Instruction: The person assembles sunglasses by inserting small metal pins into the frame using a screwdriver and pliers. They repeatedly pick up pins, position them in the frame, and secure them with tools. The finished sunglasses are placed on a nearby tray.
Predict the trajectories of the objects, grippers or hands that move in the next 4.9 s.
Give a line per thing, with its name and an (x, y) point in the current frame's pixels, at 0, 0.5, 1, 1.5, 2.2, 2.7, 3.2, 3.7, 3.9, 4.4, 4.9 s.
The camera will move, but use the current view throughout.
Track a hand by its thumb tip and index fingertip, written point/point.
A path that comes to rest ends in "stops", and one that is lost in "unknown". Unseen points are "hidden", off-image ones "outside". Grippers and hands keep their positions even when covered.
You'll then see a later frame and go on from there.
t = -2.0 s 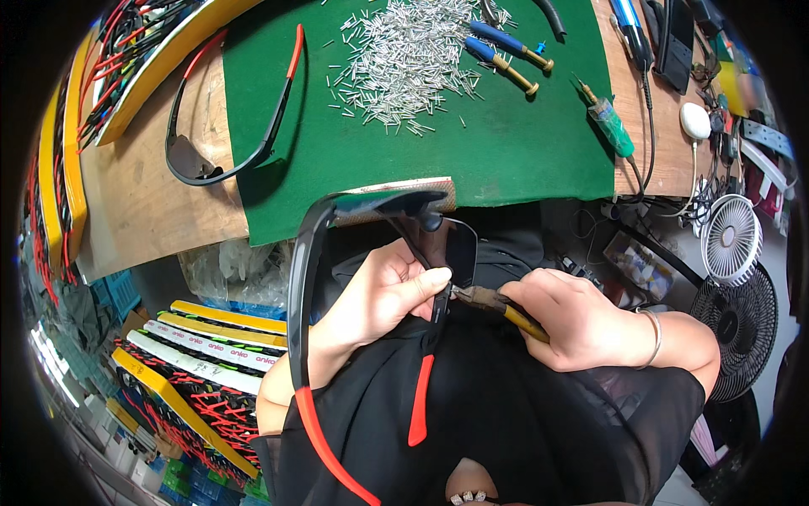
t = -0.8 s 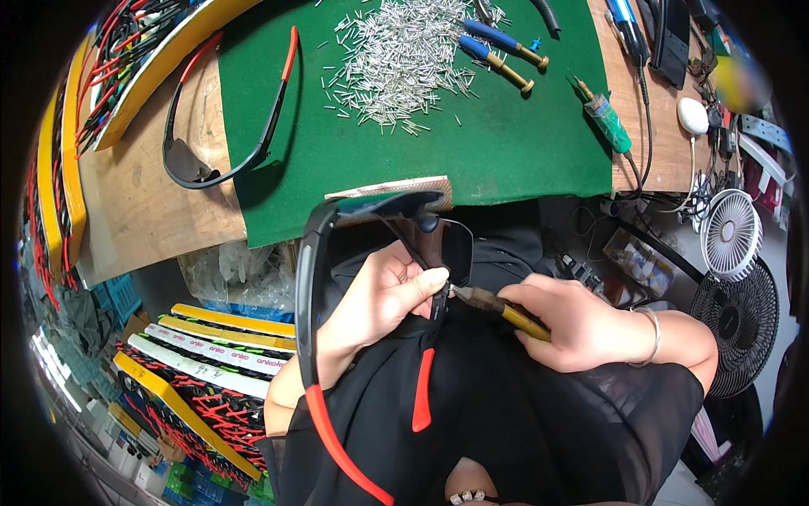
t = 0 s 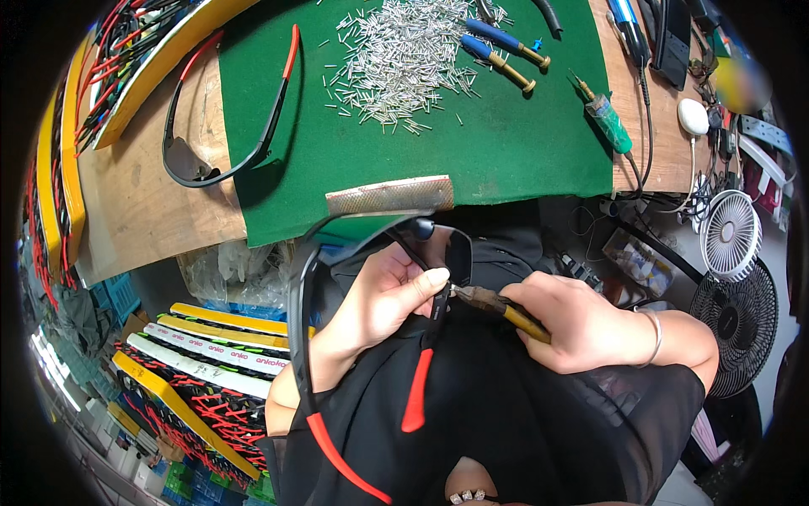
black sunglasses with red temple tips: (393, 233) (393, 238) (389, 256) (395, 255) (387, 224) (385, 224) (383, 228) (375, 223) (376, 269) (386, 250) (388, 245)
left hand: (446, 273)/(439, 272) (446, 270)/(448, 259) (440, 271)/(443, 254) (444, 271)/(443, 256) (447, 274)/(431, 283) (440, 274)/(438, 278) (443, 272)/(439, 272) (437, 270)/(432, 276) (439, 268)/(437, 259) (435, 264)/(436, 251) (431, 264)/(432, 243)
right hand: (525, 331)/(511, 304) (529, 333)/(507, 297) (527, 336)/(505, 307) (528, 346)/(505, 320) (526, 326)/(507, 290) (527, 323)/(506, 292) (527, 322)/(507, 291) (527, 325)/(506, 291) (524, 332)/(503, 299) (517, 329)/(503, 298) (515, 329)/(501, 306)

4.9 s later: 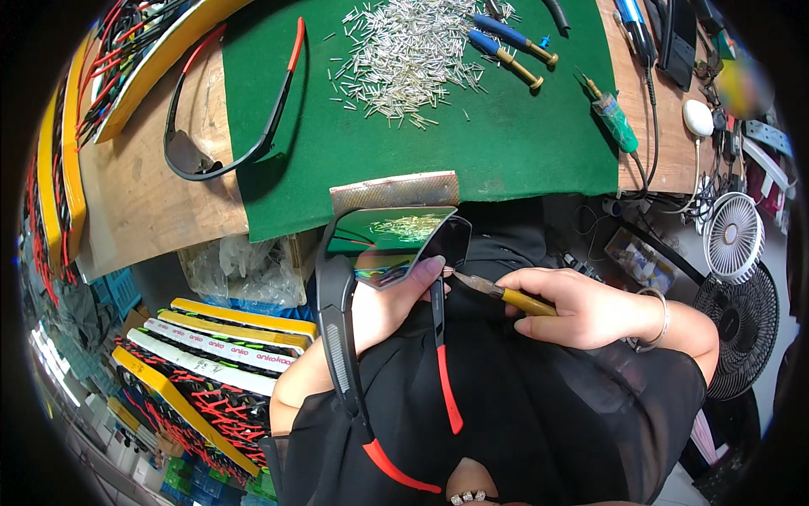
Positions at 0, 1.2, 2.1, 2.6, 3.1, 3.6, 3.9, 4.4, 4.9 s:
black sunglasses with red temple tips: (393, 240) (393, 224) (392, 215) (408, 279) (395, 200) (405, 290) (394, 285) (392, 212) (399, 201)
left hand: (436, 260)/(438, 239) (440, 263)/(439, 248) (439, 261)/(436, 254) (435, 259)/(441, 252) (443, 265)/(438, 258) (440, 263)/(436, 256) (436, 260)/(430, 257) (440, 263)/(436, 258) (442, 261)/(439, 257)
right hand: (520, 328)/(506, 304) (526, 324)/(507, 289) (521, 321)/(502, 289) (522, 323)/(503, 298) (528, 318)/(505, 284) (520, 326)/(500, 300) (519, 323)/(503, 304) (526, 315)/(505, 284) (531, 319)/(504, 285)

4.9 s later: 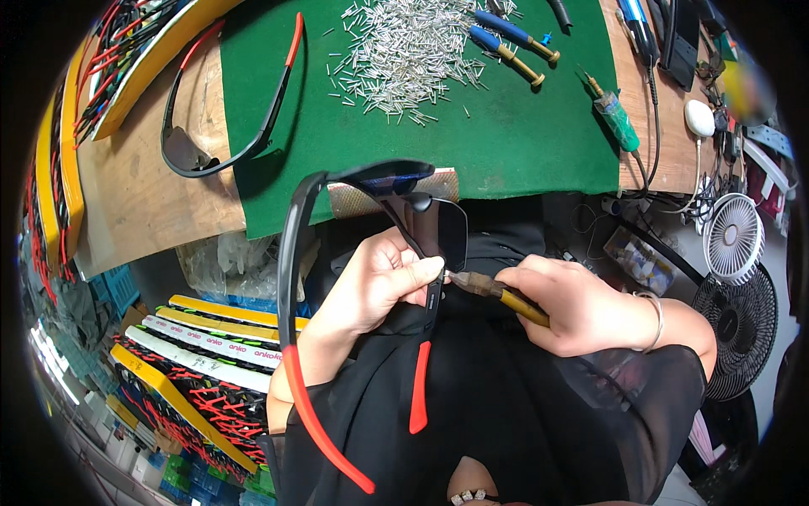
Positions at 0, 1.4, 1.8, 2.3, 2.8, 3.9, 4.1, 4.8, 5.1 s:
black sunglasses with red temple tips: (396, 200) (388, 188) (381, 243) (366, 207) (378, 237) (379, 213) (381, 183) (334, 161) (368, 210)
left hand: (439, 260)/(436, 256) (439, 260)/(431, 262) (434, 265)/(426, 260) (409, 235)/(411, 223) (420, 250)/(417, 239) (430, 259)/(421, 248) (428, 255)/(424, 248) (392, 229)/(393, 215) (414, 244)/(414, 230)
right hand: (530, 318)/(502, 284) (531, 320)/(502, 281) (530, 319)/(502, 281) (529, 319)/(504, 281) (517, 317)/(493, 281) (524, 318)/(497, 279) (525, 319)/(496, 284) (529, 314)/(504, 279) (513, 318)/(486, 283)

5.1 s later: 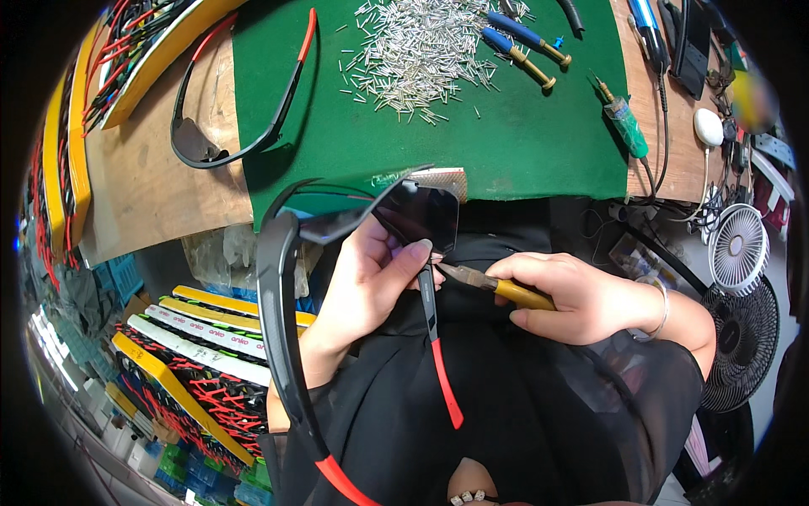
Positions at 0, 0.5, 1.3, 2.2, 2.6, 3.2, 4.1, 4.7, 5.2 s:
black sunglasses with red temple tips: (378, 206) (394, 232) (408, 175) (390, 242) (415, 287) (374, 216) (399, 276) (396, 168) (376, 178)
left hand: (422, 242)/(422, 228) (414, 242)/(415, 221) (426, 243)/(432, 247) (414, 241)/(412, 229) (414, 253)/(417, 242) (424, 251)/(418, 239) (412, 253)/(412, 244) (423, 251)/(427, 248) (422, 252)/(422, 245)

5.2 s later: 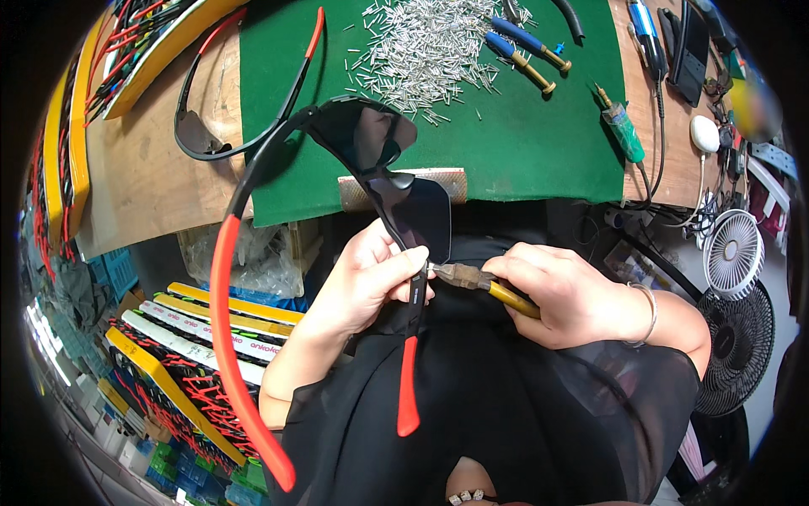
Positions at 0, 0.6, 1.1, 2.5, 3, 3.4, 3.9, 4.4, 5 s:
black sunglasses with red temple tips: (379, 176) (395, 268) (384, 174) (409, 286) (387, 286) (377, 185) (386, 233) (381, 173) (381, 168)
left hand: (423, 250)/(422, 244) (411, 250)/(416, 241) (422, 246)/(422, 245) (416, 260)/(412, 236) (419, 245)/(412, 235) (425, 243)/(420, 231) (410, 233)/(404, 218) (416, 242)/(420, 236) (420, 237)/(421, 235)
right hand: (517, 311)/(494, 274) (516, 315)/(501, 291) (518, 311)/(494, 275) (512, 308)/(498, 291) (519, 304)/(489, 270) (518, 306)/(488, 267) (510, 306)/(497, 286) (508, 310)/(494, 292) (512, 303)/(488, 269)

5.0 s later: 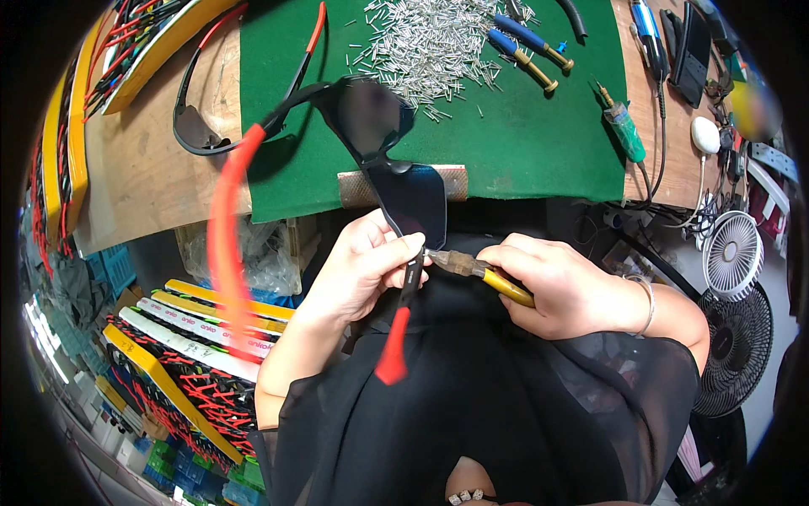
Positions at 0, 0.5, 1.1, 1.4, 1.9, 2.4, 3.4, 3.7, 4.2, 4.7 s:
black sunglasses with red temple tips: (380, 163) (381, 225) (382, 167) (376, 197) (378, 166) (327, 164) (417, 140) (487, 132) (480, 135) (484, 124)
yellow-handled pliers: (487, 275) (490, 272) (487, 278) (490, 275) (488, 281) (499, 292) (671, 159) (681, 163) stops
left hand: (420, 234)/(421, 232) (408, 240)/(403, 225) (419, 239)/(418, 237) (422, 240)/(415, 227) (420, 239)/(421, 238) (381, 229)/(385, 218) (451, 188)/(454, 172) (496, 190)/(489, 198) (466, 235)/(485, 221) (472, 225)/(489, 211)
right hand: (512, 302)/(489, 267) (515, 300)/(488, 268) (514, 297)/(492, 263) (515, 305)/(488, 269) (509, 305)/(489, 269) (525, 312)/(501, 281) (664, 170)/(683, 154) (642, 178)/(662, 127) (488, 147)/(479, 121) (493, 140)/(483, 126)

